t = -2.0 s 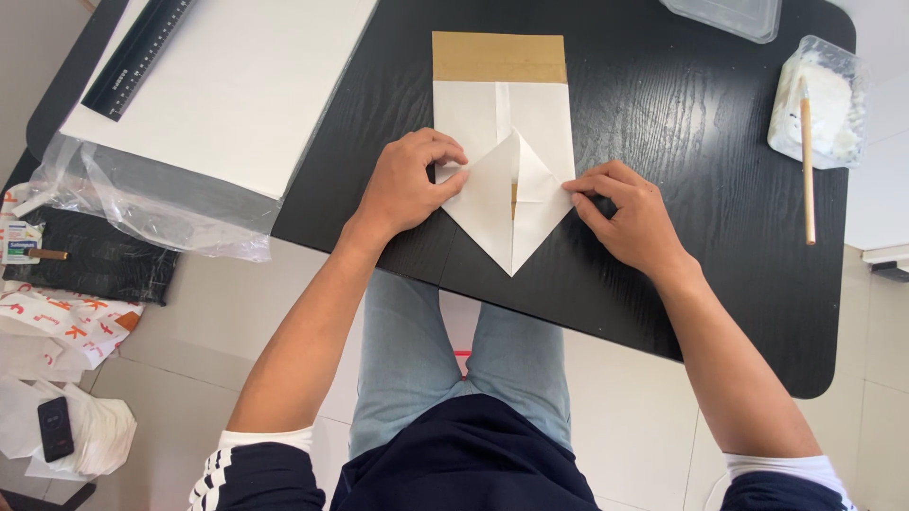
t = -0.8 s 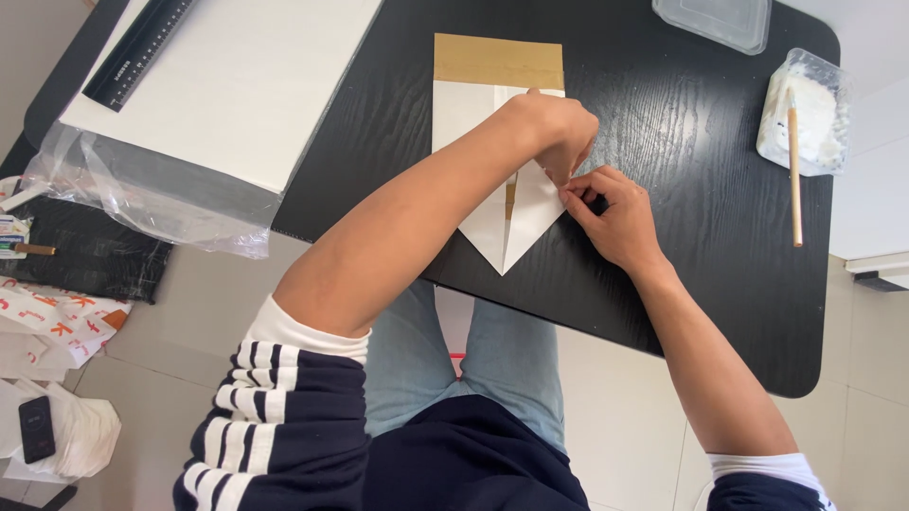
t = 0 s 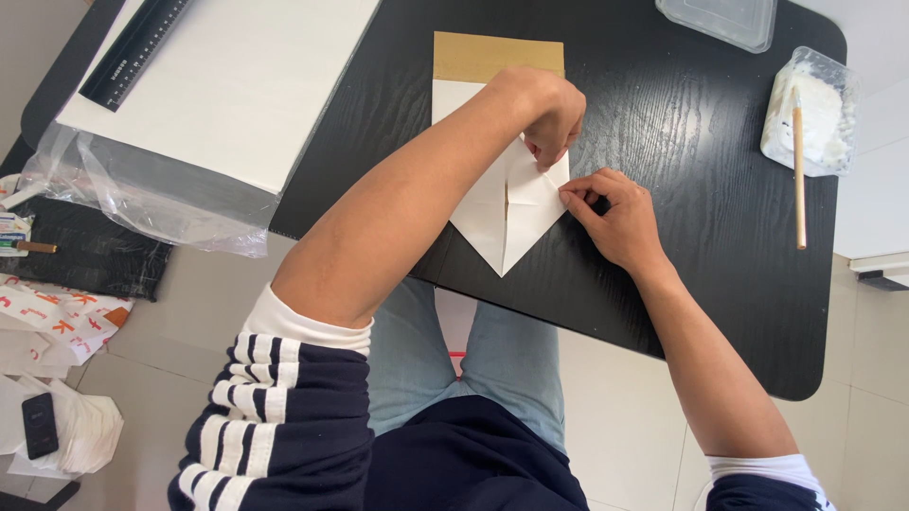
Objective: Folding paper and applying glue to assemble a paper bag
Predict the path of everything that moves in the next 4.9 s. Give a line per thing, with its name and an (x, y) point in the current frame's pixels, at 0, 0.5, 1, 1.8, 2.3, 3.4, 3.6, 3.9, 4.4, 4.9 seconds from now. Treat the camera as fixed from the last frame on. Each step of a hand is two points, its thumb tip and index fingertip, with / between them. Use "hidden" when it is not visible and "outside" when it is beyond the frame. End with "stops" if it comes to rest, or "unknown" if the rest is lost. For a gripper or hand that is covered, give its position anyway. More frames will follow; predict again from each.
left hand: (539, 171)/(545, 160) (537, 172)/(542, 159) (523, 142)/(531, 137) (445, 174)/(448, 172) (450, 177)/(447, 183) stops
right hand: (564, 196)/(563, 196) (564, 196)/(563, 196) (563, 195)/(563, 195) (559, 184)/(565, 156) (510, 161)/(481, 124) (513, 150)/(485, 146) (511, 147)/(485, 147) (516, 161)/(493, 150) (516, 143)/(495, 144) (517, 130)/(503, 128)

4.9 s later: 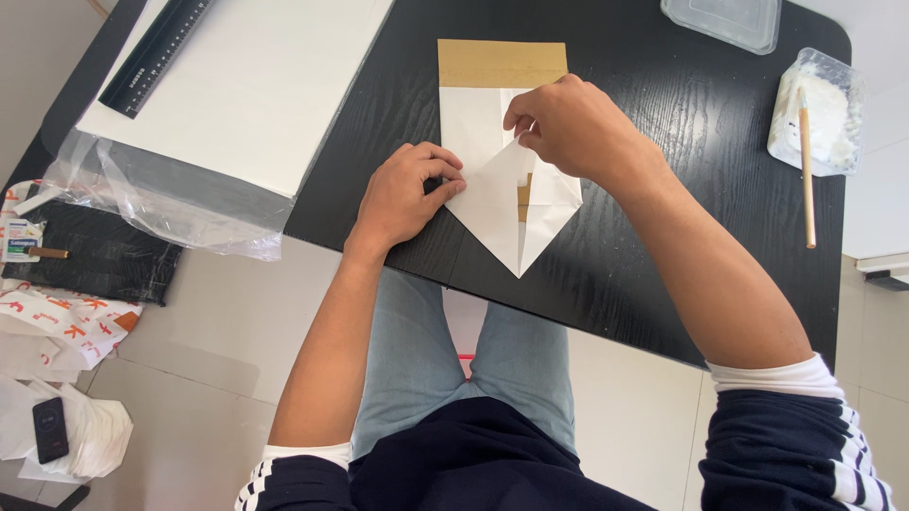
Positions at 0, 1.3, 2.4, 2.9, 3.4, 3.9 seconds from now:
right hand: (527, 133)/(514, 131) (464, 175)/(467, 178) (492, 162)/(501, 163) (501, 140)/(508, 146) (544, 127)/(511, 133) (533, 141)/(505, 146)

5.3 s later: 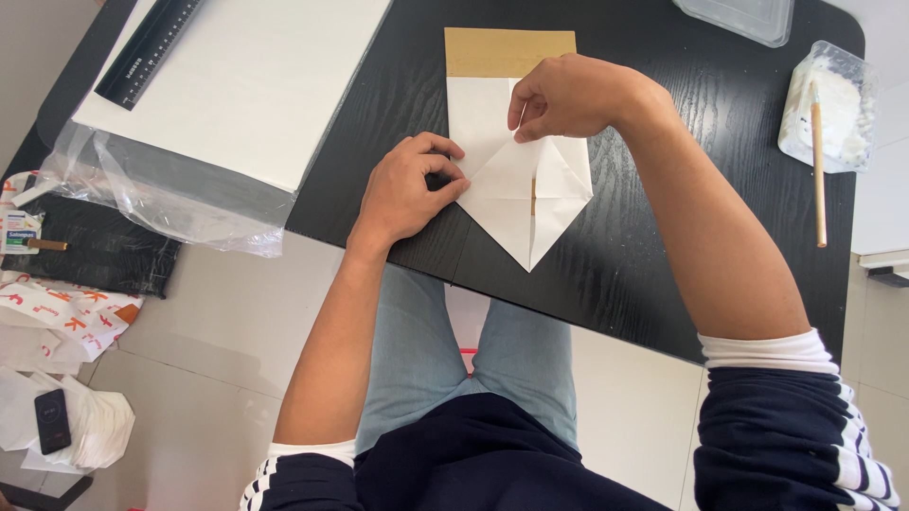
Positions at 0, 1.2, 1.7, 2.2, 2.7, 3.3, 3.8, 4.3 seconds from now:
right hand: (520, 137)/(520, 132) (520, 131)/(534, 137) (541, 129)/(521, 124) (537, 131)/(523, 139) (541, 129)/(525, 135) (541, 124)/(527, 129) (540, 122)/(529, 125) (521, 119)/(539, 137)

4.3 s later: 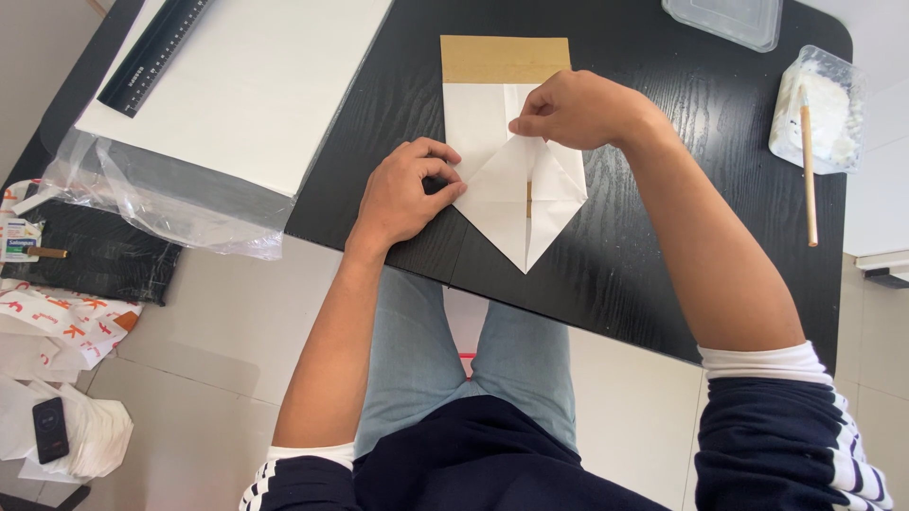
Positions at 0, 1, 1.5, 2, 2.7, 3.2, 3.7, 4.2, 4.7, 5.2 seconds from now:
left hand: (462, 184)/(456, 191) (461, 184)/(457, 191) (462, 183)/(457, 192) (461, 183)/(457, 192) (460, 187)/(458, 183) (529, 154)/(514, 119) (534, 149)/(535, 127) (527, 135)/(537, 133) (505, 121)/(531, 113) (509, 108)/(534, 107)
right hand: (515, 123)/(533, 140) (515, 135)/(521, 140) (517, 134)/(523, 136) (515, 133)/(524, 135) (578, 145)/(569, 142) (580, 193)/(578, 186) stops

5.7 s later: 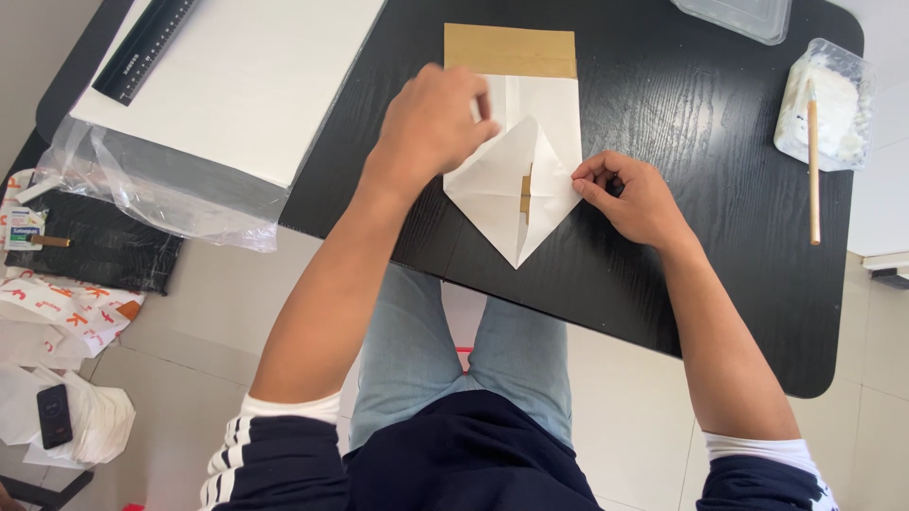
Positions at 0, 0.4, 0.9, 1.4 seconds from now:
left hand: (492, 127)/(483, 127) (459, 173)/(462, 171) (485, 144)/(490, 131) (566, 180)/(565, 166)

